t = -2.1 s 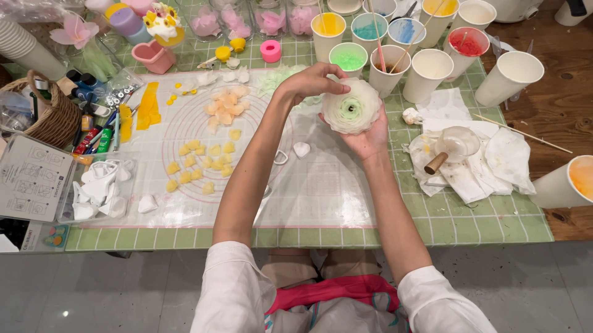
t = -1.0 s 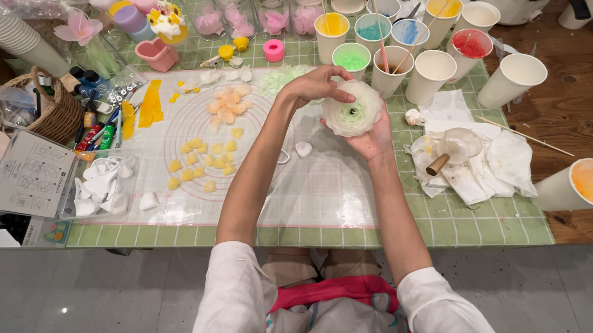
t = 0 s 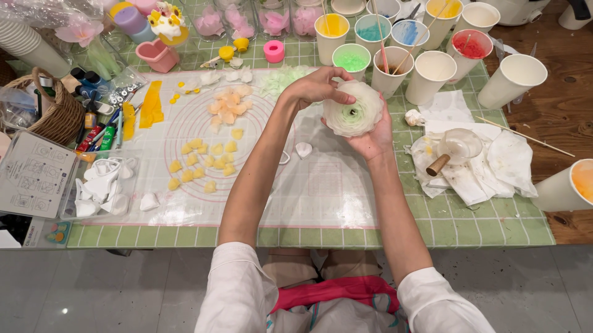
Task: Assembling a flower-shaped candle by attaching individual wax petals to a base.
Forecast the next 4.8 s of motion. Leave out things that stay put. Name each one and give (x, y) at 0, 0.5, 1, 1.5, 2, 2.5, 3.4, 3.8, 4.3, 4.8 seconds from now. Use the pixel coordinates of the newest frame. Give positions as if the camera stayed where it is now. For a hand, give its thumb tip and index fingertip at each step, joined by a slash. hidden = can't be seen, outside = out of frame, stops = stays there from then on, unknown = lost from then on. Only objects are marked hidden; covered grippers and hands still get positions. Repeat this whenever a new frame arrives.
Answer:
white and green wax flower candle: (352, 109) (350, 109) (354, 97) (353, 102) (351, 104) (347, 106) (354, 98) (359, 97) (361, 97) (355, 99)
left hand: (353, 102)/(354, 85) (350, 92)/(347, 87) (342, 83)/(340, 79) (332, 83)/(334, 86) (328, 85)/(330, 92) (333, 88)/(333, 89) (315, 85)/(327, 82) (316, 87)/(327, 81) (303, 82)/(309, 77) (169, 69)/(168, 68)
right hand: (380, 92)/(349, 83) (381, 92)/(348, 84) (392, 90)/(355, 84) (396, 88)/(347, 84) (386, 88)/(346, 86) (388, 88)/(343, 87) (395, 87)/(354, 80) (394, 90)/(362, 79) (397, 90)/(362, 80) (384, 85)/(348, 77)

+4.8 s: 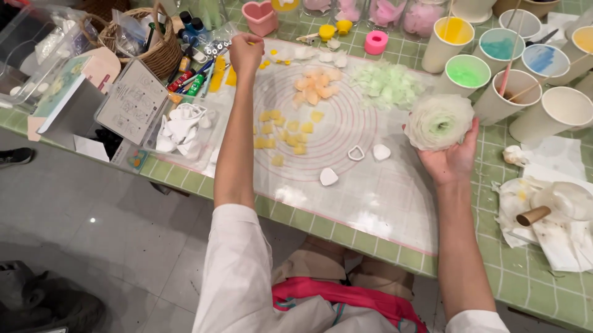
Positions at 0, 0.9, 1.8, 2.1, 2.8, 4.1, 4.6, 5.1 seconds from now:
white and green wax flower candle: (439, 123) (431, 125) (427, 123) (422, 125) (417, 124) (412, 129) (400, 126) (405, 125)
thin white wax petal: (284, 54) (286, 58) (354, 40) (427, 76) (441, 96) (433, 103) (495, 79) (521, 131)
left hand: (261, 41)/(260, 40) (282, 58)/(277, 48) (345, 35)/(352, 28) (413, 67)/(421, 60) (426, 90)/(429, 87) (422, 99)/(423, 97) (455, 69)/(456, 65) (555, 200)/(554, 197)
right hand: (479, 118)/(441, 98) (472, 119)/(439, 101) (469, 116)/(432, 101) (449, 117)/(418, 103) (442, 118)/(418, 101) (439, 119)/(414, 105) (429, 122)/(407, 110) (432, 122)/(416, 110)

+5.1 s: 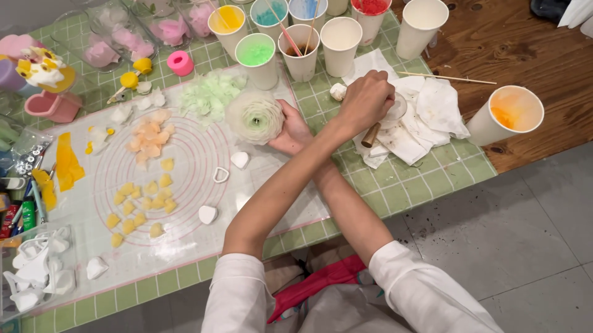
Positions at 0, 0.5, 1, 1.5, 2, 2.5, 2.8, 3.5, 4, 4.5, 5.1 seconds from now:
white and green wax flower candle: (255, 118) (255, 124) (263, 125) (265, 124) (264, 122) (263, 121) (264, 121) (265, 121) (266, 119) stops
thin white wax petal: (302, 75) (348, 92) (391, 108) (257, 64) (260, 96) (260, 98) (260, 98) (260, 98) stops
left hand: (390, 103)/(388, 101) (383, 104)/(386, 105) (387, 105)/(385, 103) (254, 50)/(252, 50) (253, 88)/(254, 85) (253, 93)/(254, 89) (252, 93)/(254, 89) (253, 94)/(255, 90) (253, 92)/(256, 88) (254, 93)/(257, 89) (257, 88)/(259, 89)

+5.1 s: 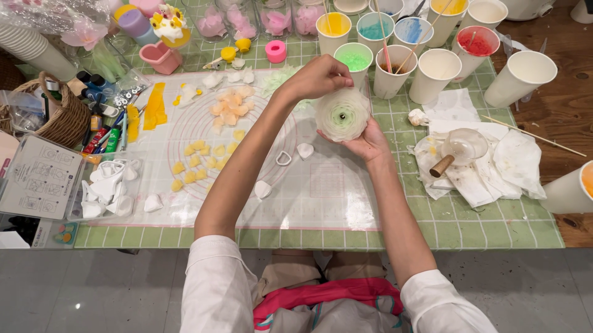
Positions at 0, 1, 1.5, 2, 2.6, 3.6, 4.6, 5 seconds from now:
white and green wax flower candle: (343, 115) (344, 115) (344, 116) (345, 116) (344, 117) (338, 127) (357, 111) (356, 114)
left hand: (349, 83)/(349, 85) (346, 87)/(350, 84) (348, 88)/(351, 84) (343, 91)/(350, 85) (342, 92)/(356, 89) (348, 102)/(351, 101) (364, 97)/(370, 90) (363, 104)/(372, 95)
right hand: (360, 103)/(342, 95) (356, 108)/(340, 99) (357, 107)/(338, 100) (358, 106)/(340, 99) (356, 107)/(338, 102) (353, 105)/(331, 103) (375, 100)/(373, 78) (373, 104)/(369, 83)

